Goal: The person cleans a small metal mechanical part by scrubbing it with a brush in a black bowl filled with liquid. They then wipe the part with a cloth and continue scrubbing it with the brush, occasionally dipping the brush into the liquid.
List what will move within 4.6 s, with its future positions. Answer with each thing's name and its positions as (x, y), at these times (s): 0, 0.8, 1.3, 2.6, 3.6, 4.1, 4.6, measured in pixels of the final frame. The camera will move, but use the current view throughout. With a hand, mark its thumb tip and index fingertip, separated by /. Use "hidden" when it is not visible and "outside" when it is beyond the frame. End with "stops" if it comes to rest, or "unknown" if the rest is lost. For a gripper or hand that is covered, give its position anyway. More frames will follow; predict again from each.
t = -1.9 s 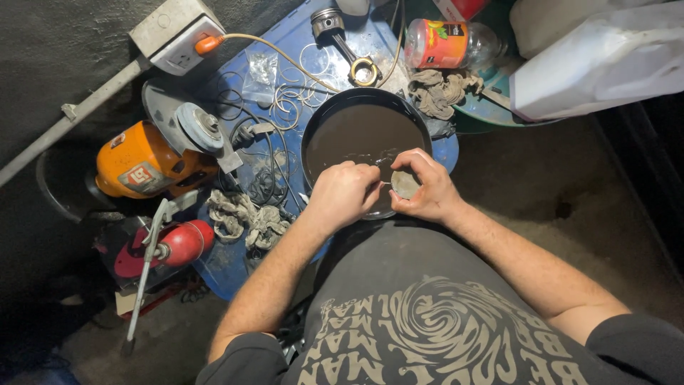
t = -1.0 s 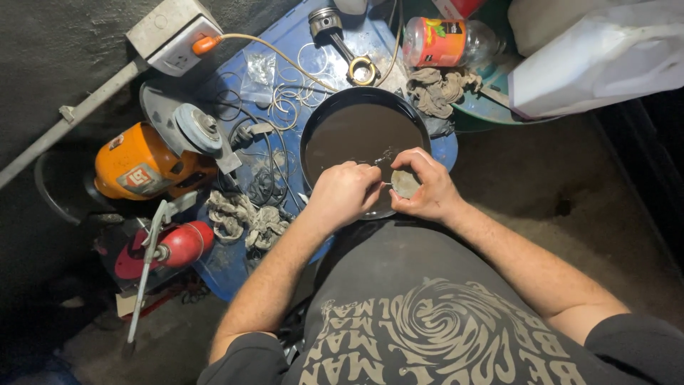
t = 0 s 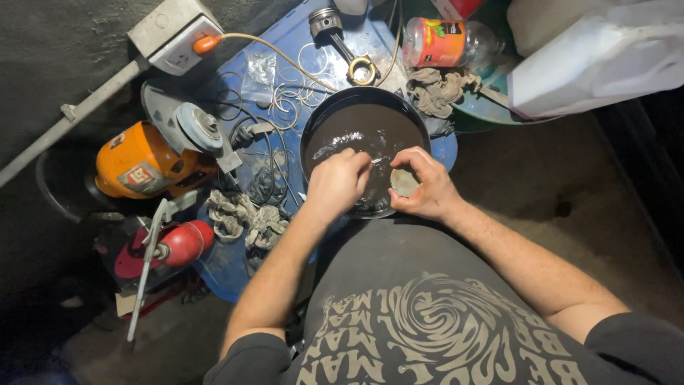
thin metal scraper piece: (375, 160) (381, 164) (383, 184) (387, 182) (295, 126) (293, 127) hidden
left hand: (367, 171)/(367, 168) (375, 168)/(379, 166) (379, 182)/(369, 190) (378, 186)/(381, 182) (287, 135)/(286, 137) (291, 131)/(282, 133) (314, 143)/(303, 135)

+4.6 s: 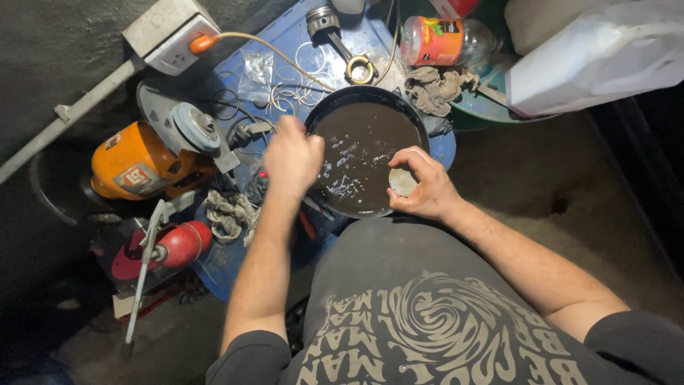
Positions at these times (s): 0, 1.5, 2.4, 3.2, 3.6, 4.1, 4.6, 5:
left hand: (312, 142)/(301, 134) (380, 183)/(375, 184) (377, 180)/(376, 181) (376, 183)/(378, 182) stops

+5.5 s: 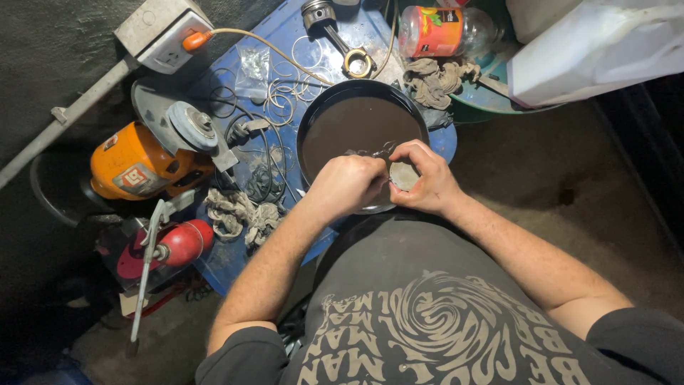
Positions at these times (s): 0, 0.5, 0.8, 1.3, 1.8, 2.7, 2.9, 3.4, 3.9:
thin metal scraper piece: (388, 179) (388, 178) (388, 179) (388, 178) (364, 154) hidden hidden hidden hidden
left hand: (376, 183)/(377, 182) (377, 183)/(378, 181) (378, 184)/(377, 181) (377, 183)/(377, 181) (358, 161)/(354, 157) (342, 162)/(336, 163) (371, 161)/(354, 168) (381, 165)/(363, 172) (364, 159)/(347, 168)

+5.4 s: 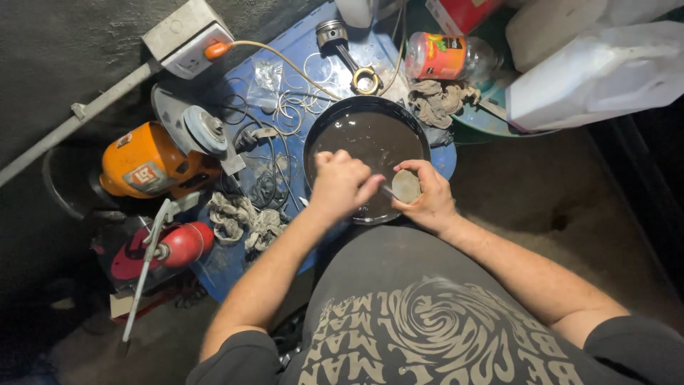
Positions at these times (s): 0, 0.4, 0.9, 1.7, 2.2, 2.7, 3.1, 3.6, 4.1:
round metal piston: (405, 186) (401, 188) (400, 187) (403, 186) (401, 178) (391, 164) (388, 160) (384, 154) (379, 154)
small cleaning brush: (386, 189) (386, 190) (386, 193) (376, 172) (376, 159) (369, 154) (353, 136) (359, 147) (358, 144)
left hand: (381, 182)/(363, 188) (384, 181)/(366, 185) (390, 171)/(377, 179) (397, 164)/(385, 172) (399, 160)/(389, 167) (386, 141)/(374, 150) (385, 136)/(371, 146) (379, 129)/(369, 140) (371, 125)/(357, 138)
right hand: (393, 196)/(401, 170) (387, 206)/(399, 168) (383, 208)/(390, 171) (382, 205)/(388, 169) (382, 201)/(391, 168) (379, 190)/(383, 153) (380, 179)/(378, 139) (375, 182)/(372, 143) (374, 184)/(370, 141)

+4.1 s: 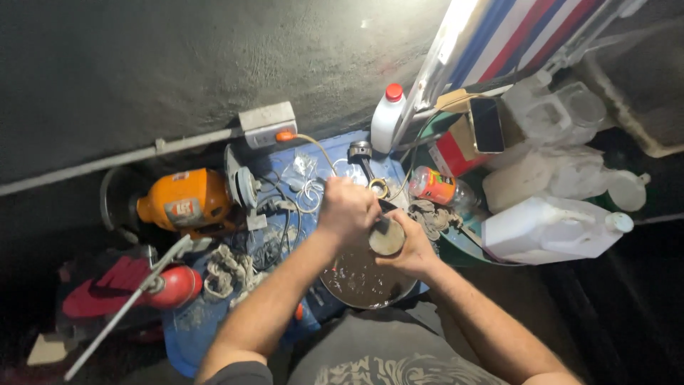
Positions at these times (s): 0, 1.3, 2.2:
left hand: (391, 209)/(377, 216) (382, 216)/(375, 224) (370, 206)/(360, 223)
right hand: (377, 260)/(382, 224) (363, 270)/(376, 228) (371, 257)/(378, 224)

